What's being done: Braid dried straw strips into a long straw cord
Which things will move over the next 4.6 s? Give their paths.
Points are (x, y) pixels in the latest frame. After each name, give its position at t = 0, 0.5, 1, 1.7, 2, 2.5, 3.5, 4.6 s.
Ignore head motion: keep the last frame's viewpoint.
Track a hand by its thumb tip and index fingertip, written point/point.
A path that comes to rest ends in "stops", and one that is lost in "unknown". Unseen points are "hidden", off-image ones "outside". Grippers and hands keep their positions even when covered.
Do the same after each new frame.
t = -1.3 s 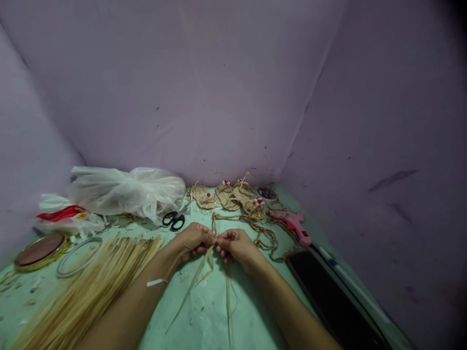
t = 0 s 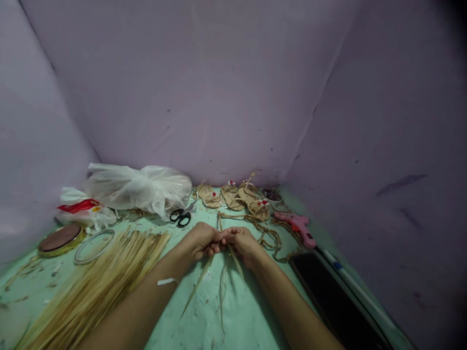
left hand: (223, 236)/(223, 240) (218, 242)/(217, 244) (219, 240)/(214, 242) (211, 245)/(212, 248) (218, 253)/(218, 251) (216, 244)/(221, 237) (216, 241)/(218, 247) (214, 245)/(212, 248)

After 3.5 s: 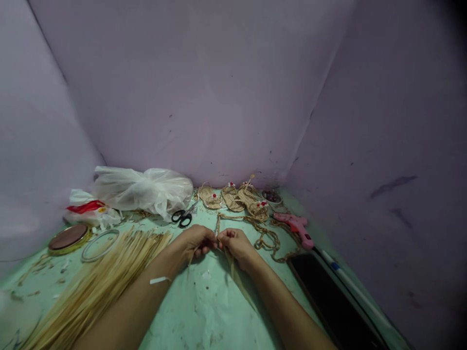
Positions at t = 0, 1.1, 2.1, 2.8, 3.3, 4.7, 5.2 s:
left hand: (215, 241)/(218, 247) (214, 244)/(212, 247) (217, 243)/(211, 243) (214, 252)/(213, 256) (214, 240)/(216, 245) (217, 246)/(216, 247) (207, 245)/(208, 249)

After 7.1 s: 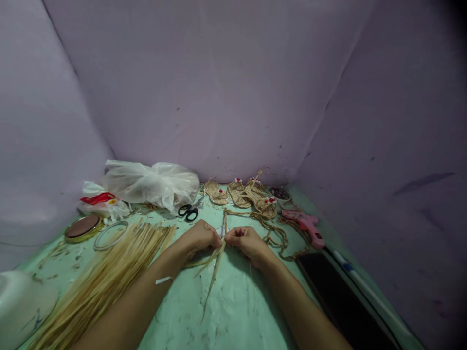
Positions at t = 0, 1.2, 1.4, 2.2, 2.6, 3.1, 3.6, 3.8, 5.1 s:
dried straw strip: (198, 263) (256, 294) (260, 297) (258, 291) (259, 290) (261, 294) hidden hidden hidden
left hand: (218, 245)/(216, 247) (183, 246)/(183, 242) (188, 222)/(189, 221) (224, 243)/(222, 243) (228, 241)/(222, 242) (228, 244)/(221, 244) (223, 241)/(218, 241) (223, 241)/(220, 241) unknown
right hand: (226, 240)/(227, 243) (225, 238)/(226, 241) (224, 238)/(227, 243) (225, 242)/(226, 241) (228, 246)/(228, 240) (231, 246)/(232, 245) (223, 252)/(221, 254) (222, 254)/(221, 254) (228, 243)/(226, 242)

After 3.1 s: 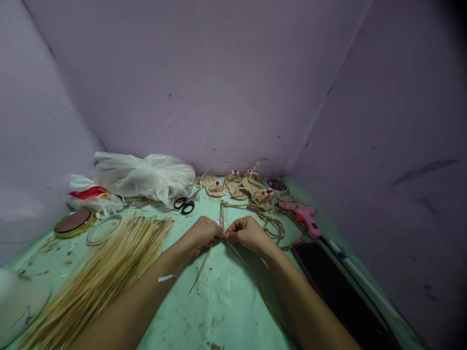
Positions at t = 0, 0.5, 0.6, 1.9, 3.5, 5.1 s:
right hand: (227, 237)/(228, 236) (219, 244)/(218, 245) (218, 245)/(217, 246) (224, 235)/(222, 234) (224, 243)/(223, 248) (225, 239)/(223, 242)

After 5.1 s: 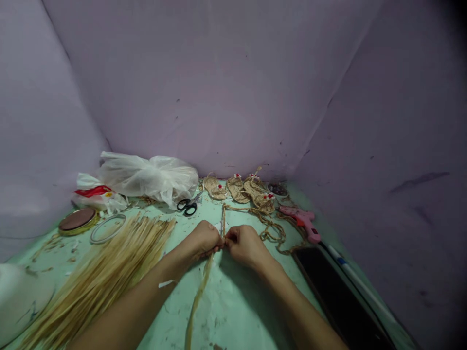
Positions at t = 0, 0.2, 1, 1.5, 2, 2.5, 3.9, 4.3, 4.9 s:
dried straw strip: hidden hidden hidden hidden hidden hidden (155, 258) (181, 231) (238, 294)
right hand: (228, 242)/(225, 245) (228, 243)/(228, 247) (222, 239)/(223, 244) (225, 244)/(224, 247) (222, 241)/(225, 244) (223, 242)/(223, 248) (171, 228)/(176, 229) (206, 189)/(208, 189) (230, 238)/(229, 243)

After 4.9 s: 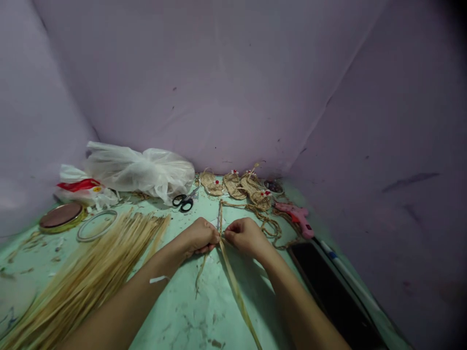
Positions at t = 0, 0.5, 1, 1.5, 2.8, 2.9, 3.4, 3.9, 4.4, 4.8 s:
dried straw strip: (236, 290) (238, 291) (236, 299) (237, 295) hidden hidden hidden hidden hidden hidden
left hand: (220, 241)/(215, 245) (219, 243)/(218, 247) (218, 238)/(216, 242) (224, 236)/(219, 242) (229, 252)/(225, 255) (222, 231)/(220, 237) (219, 241)/(220, 249) (221, 244)/(220, 249) (209, 260)/(205, 263) (208, 265)/(205, 268)
right hand: (228, 234)/(226, 239) (228, 243)/(224, 244) (218, 239)/(226, 238) (218, 235)/(225, 233) (225, 244)/(223, 242) (224, 241)/(223, 240) (220, 242)/(218, 243) (226, 241)/(226, 240) stops

